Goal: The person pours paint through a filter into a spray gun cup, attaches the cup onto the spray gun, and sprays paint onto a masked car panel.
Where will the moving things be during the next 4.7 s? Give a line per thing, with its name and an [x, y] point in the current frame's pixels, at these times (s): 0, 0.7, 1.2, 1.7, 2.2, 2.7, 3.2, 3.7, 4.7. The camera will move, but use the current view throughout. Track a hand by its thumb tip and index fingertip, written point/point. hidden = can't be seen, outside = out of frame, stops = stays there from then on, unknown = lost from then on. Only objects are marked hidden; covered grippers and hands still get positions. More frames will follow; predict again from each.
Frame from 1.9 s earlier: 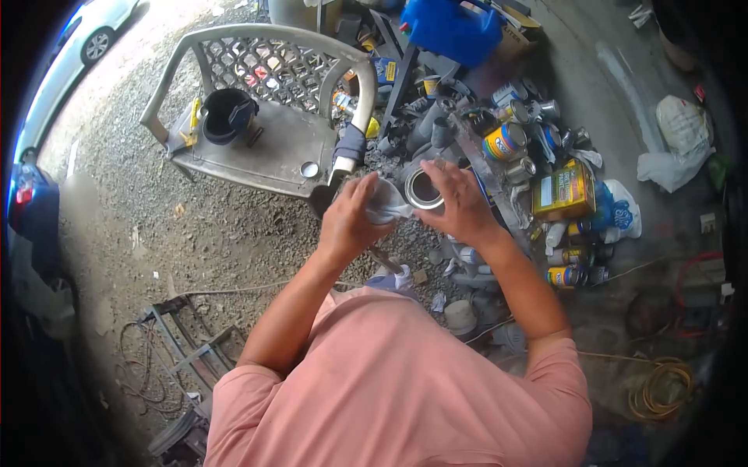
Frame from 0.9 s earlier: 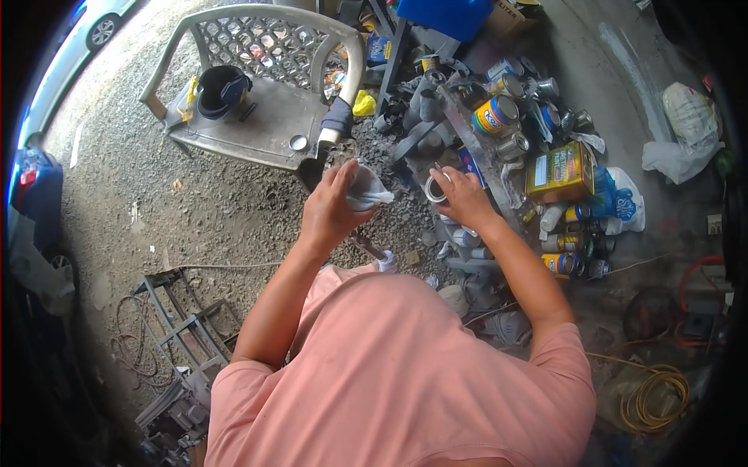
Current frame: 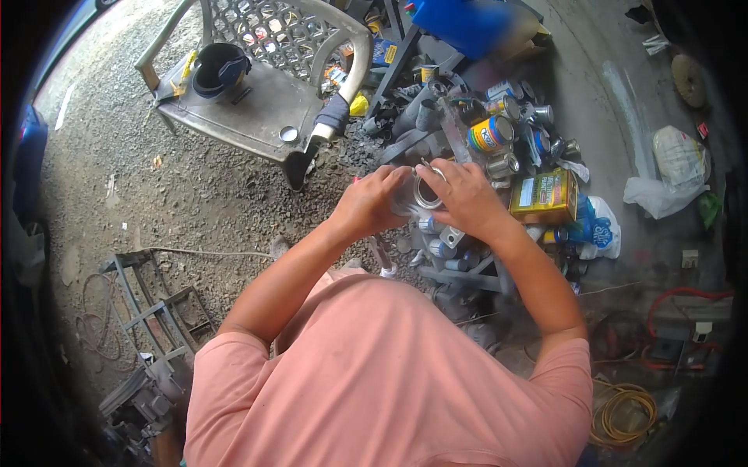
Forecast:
left hand: [404, 218]/[410, 170] [402, 210]/[403, 164] [404, 209]/[404, 163] [404, 209]/[406, 162] [403, 210]/[408, 163] [404, 212]/[407, 165] [402, 213]/[405, 165] [404, 212]/[406, 162] [408, 201]/[410, 152]
right hand: [435, 214]/[420, 167] [428, 206]/[406, 159] [429, 205]/[407, 159] [430, 204]/[409, 159] [435, 203]/[415, 156] [434, 205]/[410, 159] [434, 206]/[410, 160] [428, 215]/[409, 166] [424, 204]/[415, 158]

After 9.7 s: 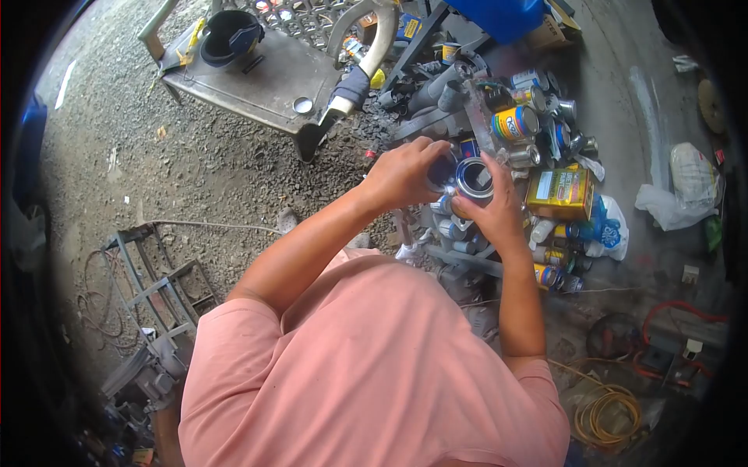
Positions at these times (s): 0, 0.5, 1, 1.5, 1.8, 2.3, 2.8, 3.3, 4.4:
small yellow-labelled paint can: [473, 180] [494, 197] [524, 247] [539, 244] stops
grey spray gun cup: [441, 170] [432, 171] [394, 172] [380, 170] [382, 169] [406, 165] [422, 171] [368, 159] [339, 163]
white paint filter cloth: [441, 173] [431, 172] [392, 171] [374, 164] [376, 164] [403, 164] [421, 171] [365, 159] [340, 162]
left hand: [438, 193]/[449, 145] [430, 194]/[437, 145] [399, 189]/[398, 143] [381, 185]/[377, 134] [382, 185]/[379, 135] [408, 184]/[407, 137] [423, 189]/[429, 142] [370, 180]/[373, 128] [342, 184]/[338, 128]
right hand: [458, 200]/[485, 153] [494, 205]/[534, 191] [533, 240]/[551, 249] [545, 235]/[558, 248] [543, 234]/[561, 246] [518, 258]/[541, 269] [410, 286]/[410, 287] [400, 276]/[393, 277] [370, 171]/[361, 178]

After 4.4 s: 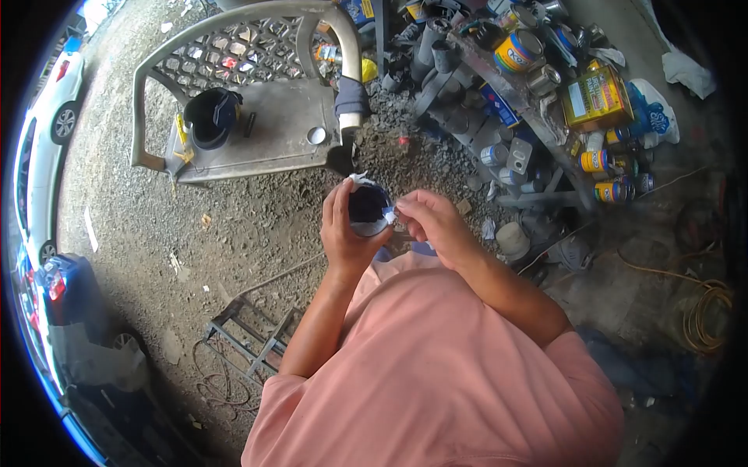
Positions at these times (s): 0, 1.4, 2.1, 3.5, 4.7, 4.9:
grey spray gun cup: [369, 207] [362, 228] [350, 235] [343, 214] [500, 180] [498, 180]
white paint filter cloth: [369, 207] [359, 230] [346, 239] [350, 211] [500, 182] [497, 182]
left hand: [383, 220]/[349, 178] [367, 234]/[339, 204] [350, 242]/[323, 218] [366, 227]/[325, 188] [504, 198]/[498, 151] [504, 199]/[498, 150]
right hand: [401, 202]/[396, 211] [366, 258]/[362, 251] [363, 275]/[363, 270] [372, 210]/[376, 211] [516, 191]/[512, 192] [514, 195]/[508, 195]

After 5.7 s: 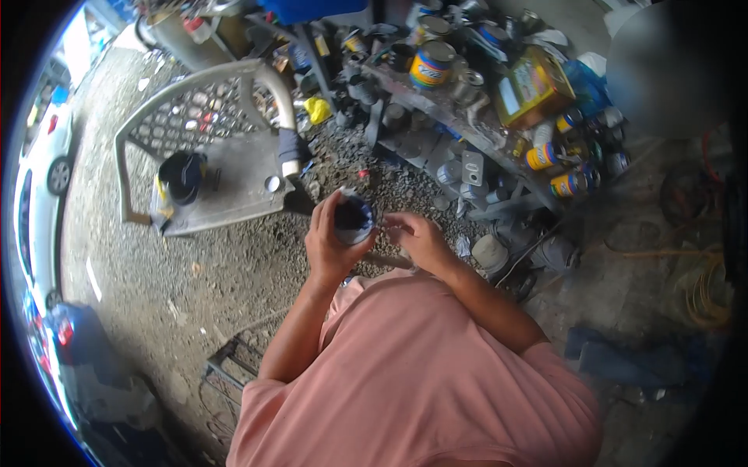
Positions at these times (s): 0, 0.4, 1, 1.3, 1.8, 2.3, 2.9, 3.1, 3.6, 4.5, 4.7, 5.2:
small yellow-labelled paint can: [541, 155] [541, 155] [545, 152] [510, 135] [390, 164] [379, 170] [382, 164] [384, 163] [386, 166] [393, 177] [398, 176] [456, 182]
grey spray gun cup: [352, 218] [348, 224] [348, 227] [348, 212] [356, 195] [357, 194] [360, 189] [360, 187] [362, 192] [366, 198] stops
white paint filter cloth: [353, 219] [347, 224] [346, 229] [348, 213] [357, 197] [358, 195] [361, 190] [361, 190] [363, 194] [368, 200] stops
left hand: [371, 230]/[337, 191] [366, 234]/[334, 197] [363, 234]/[331, 203] [369, 215]/[337, 183] [375, 212]/[348, 170] [374, 211]/[345, 169] [374, 207]/[349, 168] [374, 208]/[348, 167] [376, 212]/[350, 169] [380, 214]/[354, 171] [383, 218]/[358, 173] [387, 215]/[358, 174]
right hand: [396, 230]/[393, 216] [528, 181]/[549, 183] [541, 145]/[569, 144] [502, 149]/[523, 111] [397, 191]/[349, 151] [389, 195]/[330, 168] [390, 190]/[334, 163] [392, 190]/[335, 162] [398, 196]/[342, 168] [400, 202]/[347, 177] [403, 204]/[352, 167] [453, 195]/[488, 152]

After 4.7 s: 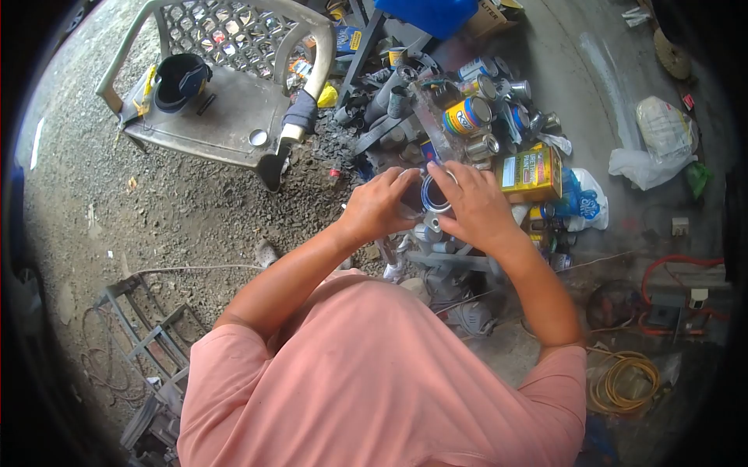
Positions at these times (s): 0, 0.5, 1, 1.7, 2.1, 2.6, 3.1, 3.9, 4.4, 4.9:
small yellow-labelled paint can: [437, 191] [464, 218] [514, 233] stops
grey spray gun cup: [410, 195] [408, 199] [369, 204] [333, 198] [310, 192] [258, 183] [243, 177] [270, 185] [266, 189] [265, 215]
white paint filter cloth: [410, 197] [407, 199] [368, 203] [330, 197] [297, 190] [256, 183] [243, 180] [268, 187] [263, 192] [262, 224]
left hand: [412, 220]/[418, 171] [412, 219]/[410, 172] [378, 216]/[370, 173] [346, 208]/[324, 169] [332, 193]/[309, 157] [276, 197]/[245, 153] [262, 193]/[231, 147] [286, 210]/[260, 142] [287, 219]/[256, 144] [289, 248]/[248, 178]
right hand: [444, 215]/[434, 165] [472, 226]/[511, 207] [521, 228]/[541, 236] [494, 238]/[514, 237] outside [367, 16]/outside [358, 338]/[363, 336] [361, 316]/[367, 310] [297, 252]/[312, 198] [302, 253]/[283, 221]

